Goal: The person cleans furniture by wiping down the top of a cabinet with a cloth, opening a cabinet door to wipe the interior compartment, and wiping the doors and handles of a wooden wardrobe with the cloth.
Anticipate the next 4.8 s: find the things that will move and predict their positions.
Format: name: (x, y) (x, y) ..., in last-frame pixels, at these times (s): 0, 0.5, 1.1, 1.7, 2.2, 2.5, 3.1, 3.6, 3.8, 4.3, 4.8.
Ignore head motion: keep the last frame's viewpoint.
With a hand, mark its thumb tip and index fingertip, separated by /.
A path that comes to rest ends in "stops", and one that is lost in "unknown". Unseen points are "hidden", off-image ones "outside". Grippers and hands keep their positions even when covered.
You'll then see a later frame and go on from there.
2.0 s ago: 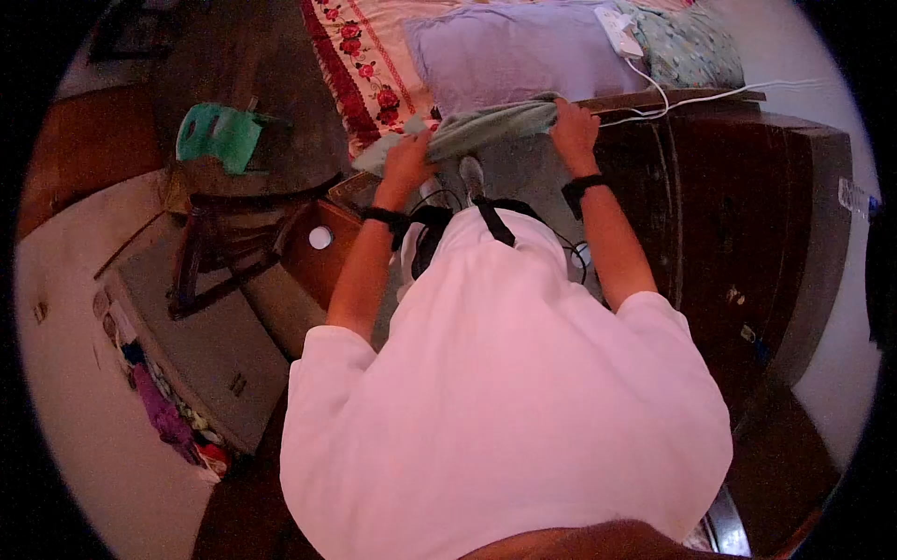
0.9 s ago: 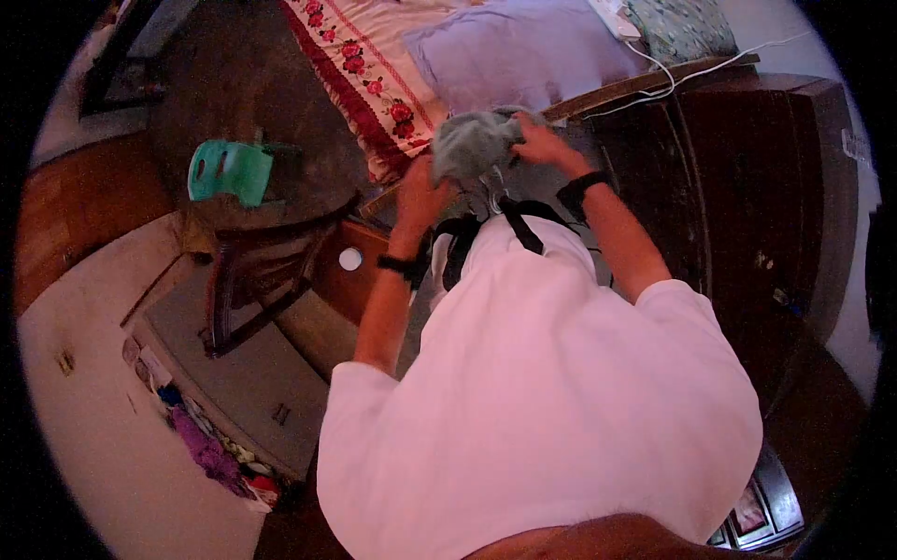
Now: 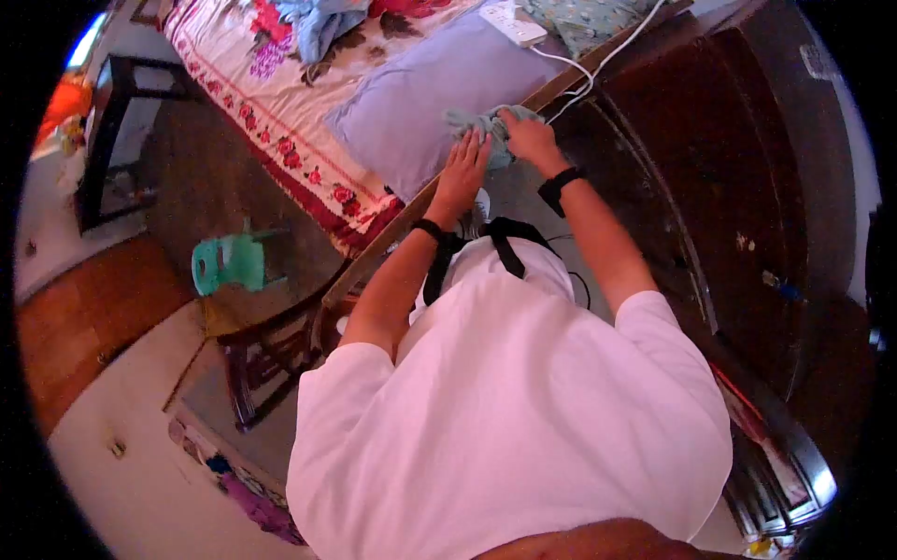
light green cloth: (492, 129) (520, 127) (469, 167) (616, 176) (846, 268) (827, 259) (819, 254) (811, 244) (817, 229) (819, 209) (823, 287)
left hand: (475, 166)/(488, 136) (497, 163)/(510, 130) (441, 209)/(446, 181) (613, 185)/(610, 154) (838, 196)/(854, 165) (785, 213)/(825, 209) (805, 266)/(833, 246) (818, 244)/(826, 239) (819, 230)/(828, 209) (804, 211)/(825, 203) (815, 282)/(823, 296)
right hand: (514, 136)/(505, 110) (521, 158)/(518, 133) (456, 203)/(460, 203) (605, 227)/(618, 188) (825, 321)/(849, 333) (838, 294)/(856, 310) (822, 262)/(833, 257) (821, 250)/(833, 251) (824, 241)/(838, 245) (823, 220)/(834, 217) (820, 297)/(830, 294)

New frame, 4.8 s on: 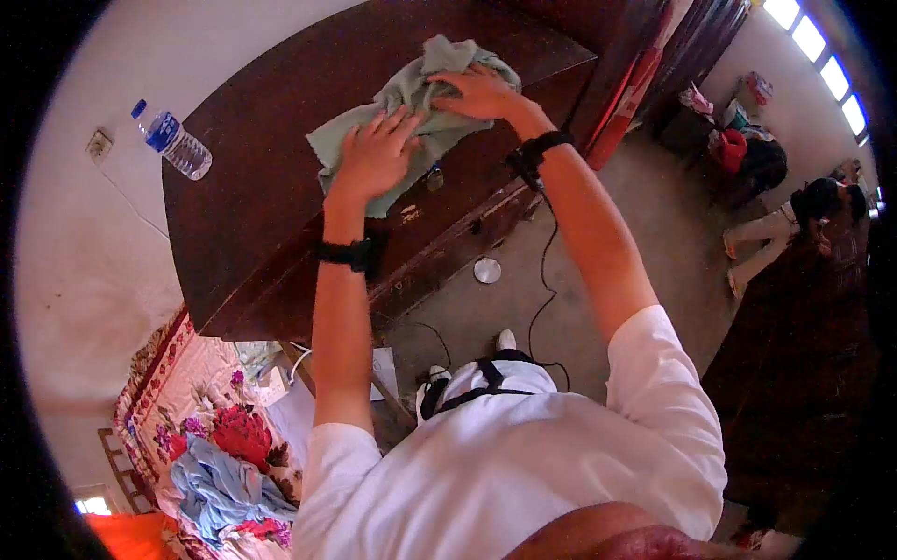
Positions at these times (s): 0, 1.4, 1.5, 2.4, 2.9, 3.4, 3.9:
light green cloth: (416, 112) (540, 49) (545, 50) (560, 82) (505, 105) (509, 99) (500, 129)
left hand: (405, 148)/(420, 118) (548, 76)/(538, 41) (557, 73)/(549, 41) (554, 96)/(561, 64) (503, 212)/(508, 194) (370, 279)/(371, 235) (338, 497)/(354, 480)
right hand: (434, 104)/(432, 78) (556, 74)/(550, 50) (559, 74)/(553, 50) (598, 87)/(593, 93) (485, 122)/(504, 96) (477, 92)/(480, 65) (474, 117)/(482, 90)

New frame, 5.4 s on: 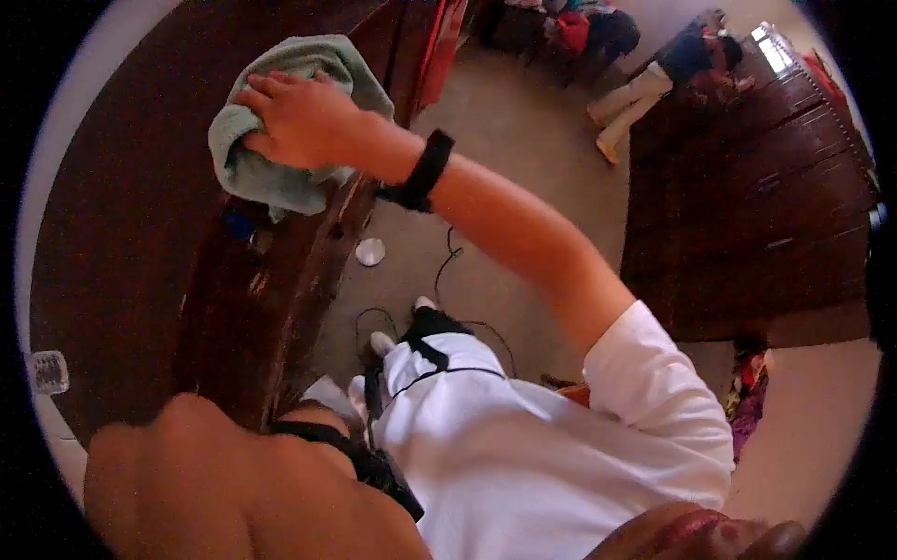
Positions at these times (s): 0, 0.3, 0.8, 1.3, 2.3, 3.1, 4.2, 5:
light green cloth: (287, 123) (262, 126) (284, 79) (280, 77) (299, 124) (314, 49) outside outside
left hand: outside (288, 559)/(292, 530) (331, 483)/(351, 429) (344, 238)/(358, 210) (359, 203)/(356, 197) (302, 48)/(281, 43) (326, 57)/(315, 54) (360, 19)/(362, 25)
right hand: (249, 141)/(238, 95) (237, 141)/(227, 101) (246, 66)/(253, 33) (250, 88)/(240, 61) (313, 96)/(297, 66) (320, 49)/(320, 27) outside outside

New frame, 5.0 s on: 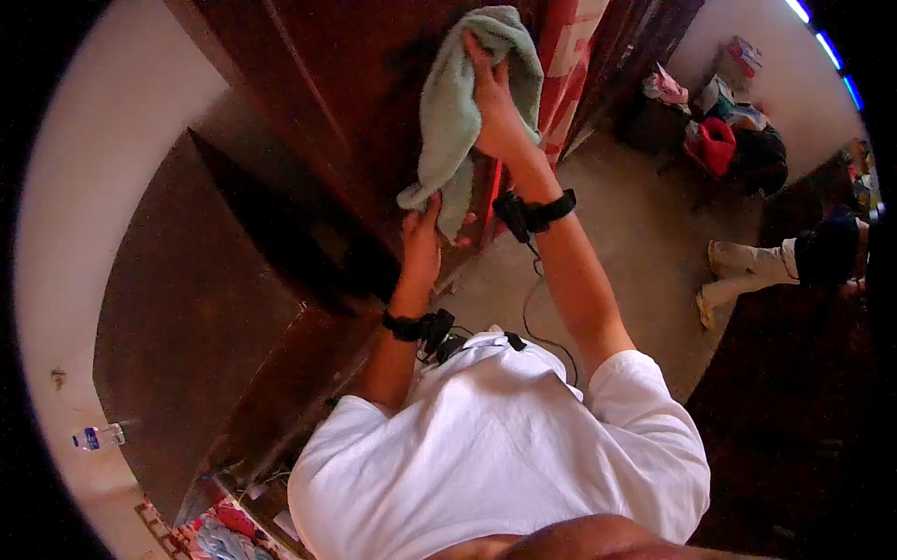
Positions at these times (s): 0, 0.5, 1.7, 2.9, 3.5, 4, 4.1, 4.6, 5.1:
light green cloth: (462, 105) (458, 224) (457, 197) (466, 123) (482, 118) (482, 117) (482, 88) (486, 156) (488, 127)
left hand: (433, 194)/(444, 192) (439, 240)/(458, 244) (441, 218)/(453, 217) (480, 176)/(469, 170) (471, 199)/(455, 158) (484, 181)/(468, 146) (496, 152)/(470, 116) (503, 189)/(486, 172) (494, 167)/(479, 146)
right hand: (441, 112)/(466, 35) (453, 233)/(452, 205) (456, 204)/(455, 176) (468, 138)/(467, 116) (484, 117)/(483, 99) (493, 101)/(492, 87) (489, 73)/(488, 60) (495, 155)/(495, 147) (492, 110)/(501, 109)

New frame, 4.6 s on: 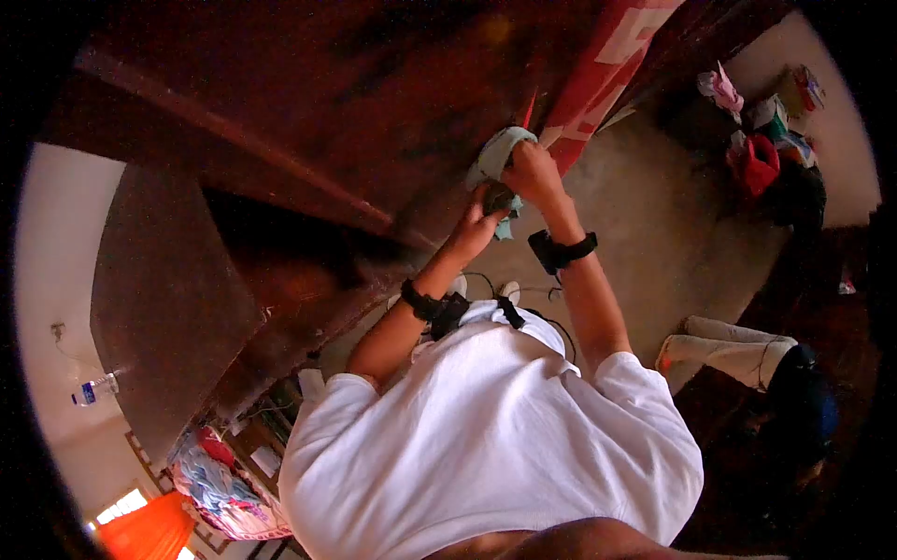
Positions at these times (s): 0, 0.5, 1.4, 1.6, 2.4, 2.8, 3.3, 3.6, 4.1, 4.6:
light green cloth: (496, 165) (500, 148) (514, 111) (534, 65) (553, 89) (593, 113) (677, 92) (710, 30) (668, 49) (709, 5)
left hand: (506, 211)/(493, 182) (494, 202)/(484, 167) (539, 222)/(487, 139) (565, 156)/(522, 84) (563, 129)/(539, 91) (594, 144)/(593, 121) (682, 104)/(686, 95) (709, 38)/(706, 27) (669, 68)/(660, 41) (723, 19)/outside
right hand: (507, 167)/(510, 156) (510, 127)/(524, 124) (532, 87)/(534, 79) (529, 78)/(532, 46) (538, 135)/(565, 93) (570, 146)/(574, 123) (653, 112)/(657, 100) (685, 37)/(696, 19) (662, 63)/(662, 43) (698, 35)/(706, 20)

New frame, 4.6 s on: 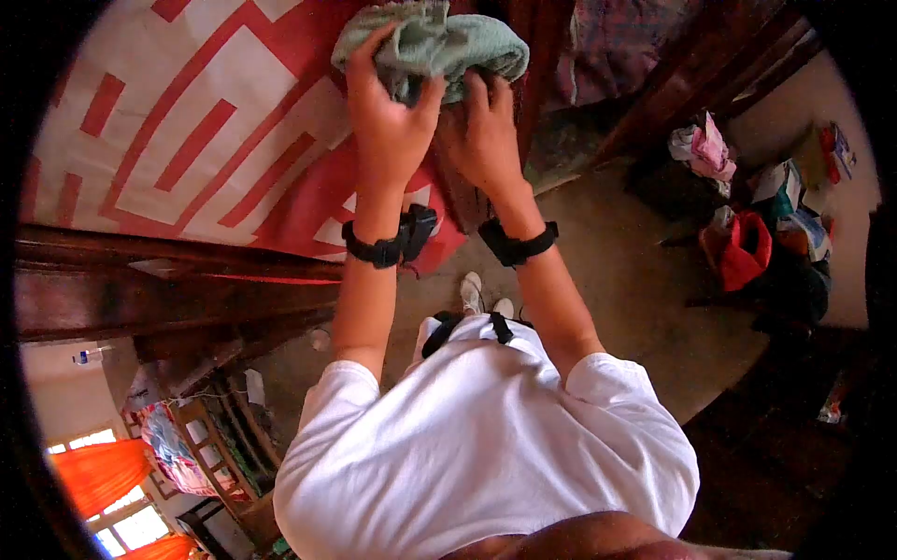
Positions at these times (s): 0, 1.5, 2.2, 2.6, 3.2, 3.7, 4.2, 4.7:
light green cloth: (432, 48) (420, 172) (437, 169) (428, 133) (474, 108) (507, 60) (514, 112) (473, 63)
left hand: (442, 71)/(395, 30) (410, 195)/(394, 193) (421, 191)/(418, 189) (382, 191)/(381, 141) (486, 173)/(466, 130) (497, 135)/(496, 99) (510, 152)/(502, 123) (472, 105)/(469, 85)
right hand: (451, 117)/(474, 76) (420, 171)/(432, 140) (432, 183)/(453, 145) (432, 134)/(440, 98) (486, 112)/(489, 100) (522, 59)/(522, 39) (525, 114)/(527, 99) (488, 74)/(489, 54)

